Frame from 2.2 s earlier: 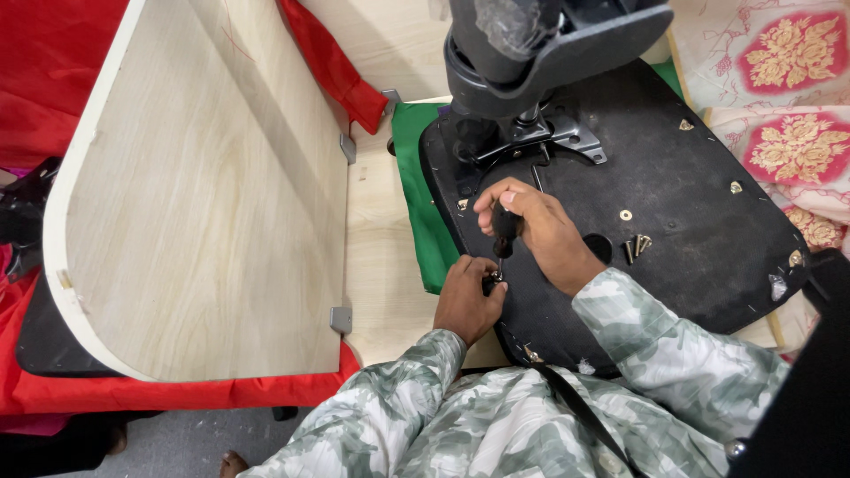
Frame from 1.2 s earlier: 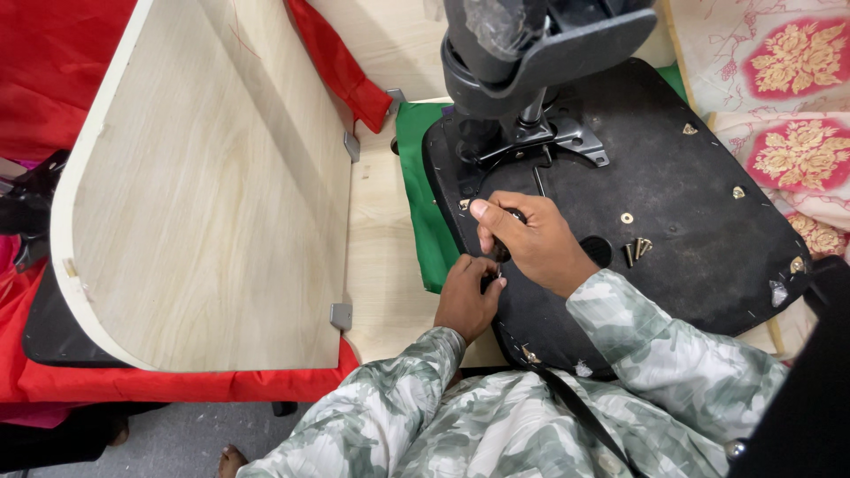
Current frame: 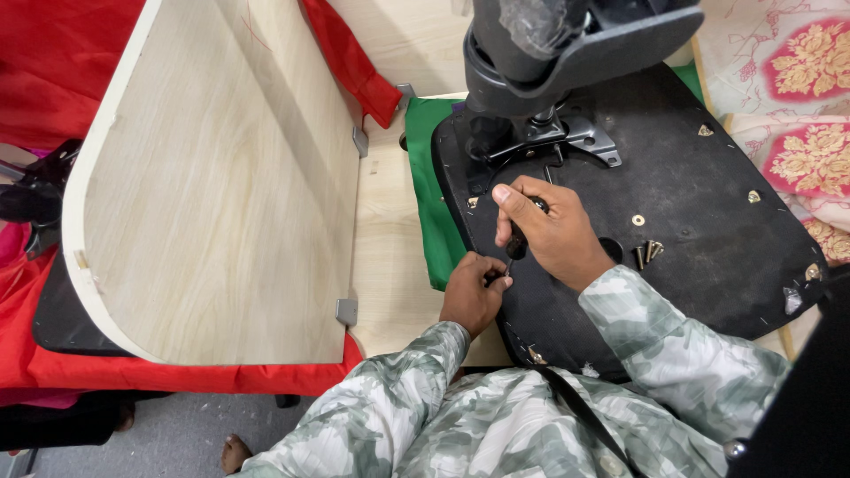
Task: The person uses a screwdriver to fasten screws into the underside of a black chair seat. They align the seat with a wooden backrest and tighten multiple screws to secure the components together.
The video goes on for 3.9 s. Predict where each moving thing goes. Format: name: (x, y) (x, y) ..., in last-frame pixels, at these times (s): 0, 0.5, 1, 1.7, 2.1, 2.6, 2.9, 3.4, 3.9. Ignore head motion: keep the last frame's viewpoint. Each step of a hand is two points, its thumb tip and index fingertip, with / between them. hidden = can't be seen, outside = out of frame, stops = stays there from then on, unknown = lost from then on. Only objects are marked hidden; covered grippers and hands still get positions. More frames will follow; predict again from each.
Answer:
right hand: (504, 195)/(502, 224) (512, 199)/(488, 220) (484, 221)/(498, 228) (521, 185)/(506, 209) (523, 191)/(510, 206) (497, 209)/(495, 224) (503, 191)/(488, 203) (494, 216)/(506, 215) (502, 197)/(498, 224)

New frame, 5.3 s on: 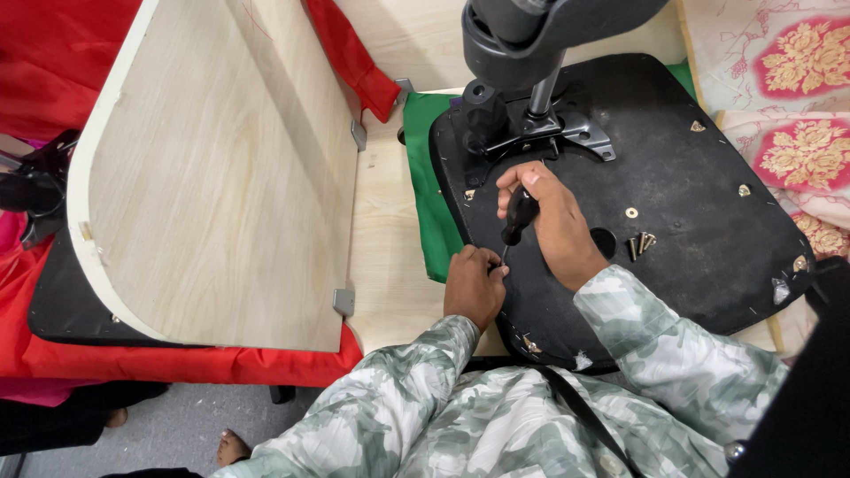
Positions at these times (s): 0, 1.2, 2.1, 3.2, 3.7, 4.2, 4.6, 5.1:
black-handled screwdriver: (515, 223) (530, 220) (506, 218) (512, 231) (502, 240) (522, 225) (515, 225) (508, 231)
right hand: (534, 175)/(503, 189) (543, 169)/(518, 189) (512, 160)/(491, 190) (511, 175)/(501, 205) (491, 217)/(495, 216) (523, 165)/(515, 200) (526, 185)/(506, 198) (502, 196)/(475, 207)

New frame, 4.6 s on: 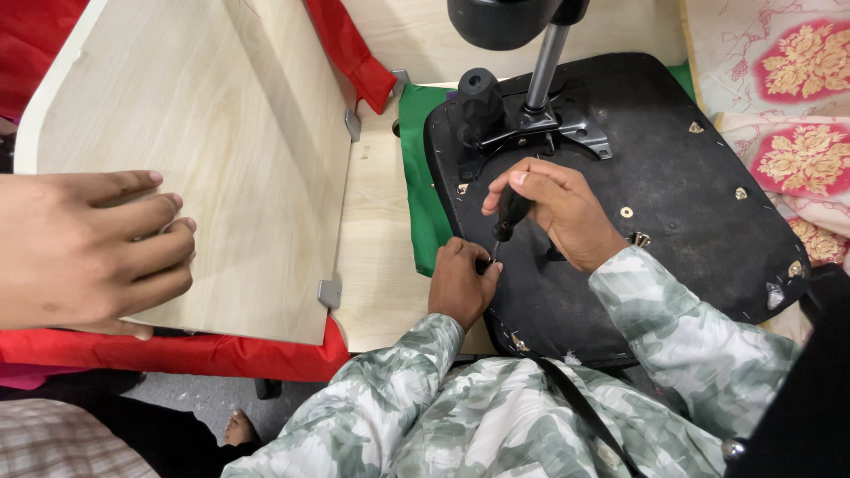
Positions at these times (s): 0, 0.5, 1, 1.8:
right hand: (520, 179)/(499, 193) (495, 190)/(467, 201) (507, 157)/(484, 192) (503, 174)/(507, 176)

